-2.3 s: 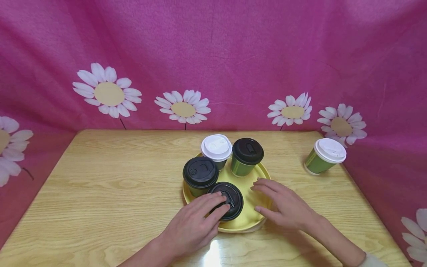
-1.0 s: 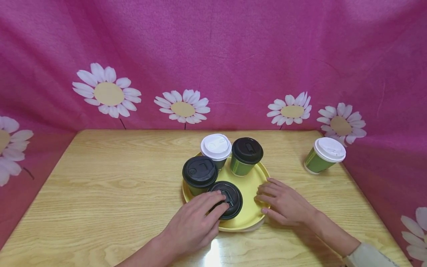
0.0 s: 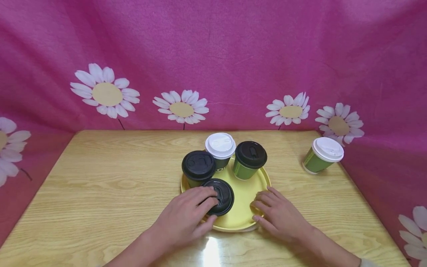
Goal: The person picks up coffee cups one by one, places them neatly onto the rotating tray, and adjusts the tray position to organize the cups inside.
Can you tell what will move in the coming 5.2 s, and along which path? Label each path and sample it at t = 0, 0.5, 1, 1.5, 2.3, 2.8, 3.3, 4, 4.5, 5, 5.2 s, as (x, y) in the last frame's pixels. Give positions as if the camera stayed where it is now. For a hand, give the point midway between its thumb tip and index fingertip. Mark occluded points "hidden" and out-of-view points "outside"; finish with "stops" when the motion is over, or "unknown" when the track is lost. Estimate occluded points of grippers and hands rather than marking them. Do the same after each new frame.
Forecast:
brown coffee cup with black lid: (217, 197) (213, 196) (211, 194) (208, 190) (204, 186) stops
dark coffee cup with black lid: (199, 169) (199, 167) (200, 164) (202, 160) (206, 155) stops
black coffee cup with white lid: (220, 151) (223, 151) (226, 151) (229, 151) (235, 152) stops
green coffee cup with black lid: (250, 160) (251, 162) (253, 164) (256, 168) (257, 172) stops
left hand: (219, 206) (217, 203) (214, 200) (211, 195) (207, 188) (206, 187) (218, 202) (227, 226) (224, 225) stops
right hand: (253, 208) (251, 210) (249, 213) (244, 217) (237, 223) stops

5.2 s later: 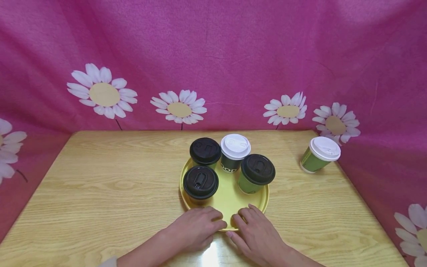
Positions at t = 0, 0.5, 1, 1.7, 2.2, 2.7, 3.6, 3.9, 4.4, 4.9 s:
green coffee cup with white lid: (320, 155) (320, 155) (320, 155) (320, 155) (320, 155) (320, 154) (319, 154) (316, 155) (313, 161) (307, 174)

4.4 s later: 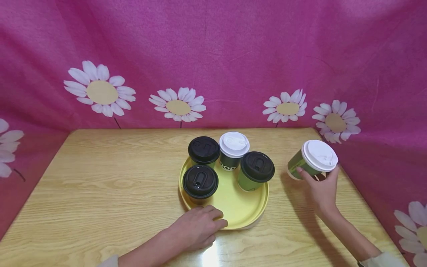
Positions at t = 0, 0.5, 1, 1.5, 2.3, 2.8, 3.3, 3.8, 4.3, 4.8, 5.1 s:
green coffee cup with white lid: (313, 159) (306, 172) (304, 178) (287, 189) (256, 195) (250, 197) (247, 197) (244, 196) (241, 195) stops
left hand: (221, 224) (221, 224) (221, 224) (222, 225) (221, 224) (225, 222) (224, 208) (231, 199) (238, 200) stops
right hand: (311, 162) (305, 174) (303, 180) (286, 190) (257, 196) (251, 197) (248, 198) (245, 197) (241, 195) stops

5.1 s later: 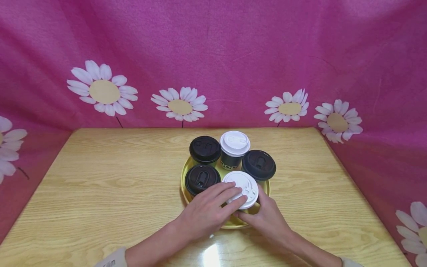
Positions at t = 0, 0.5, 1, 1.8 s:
left hand: (242, 199) (242, 200) (238, 200) (205, 179)
right hand: (240, 194) (243, 195) (256, 196) (282, 180)

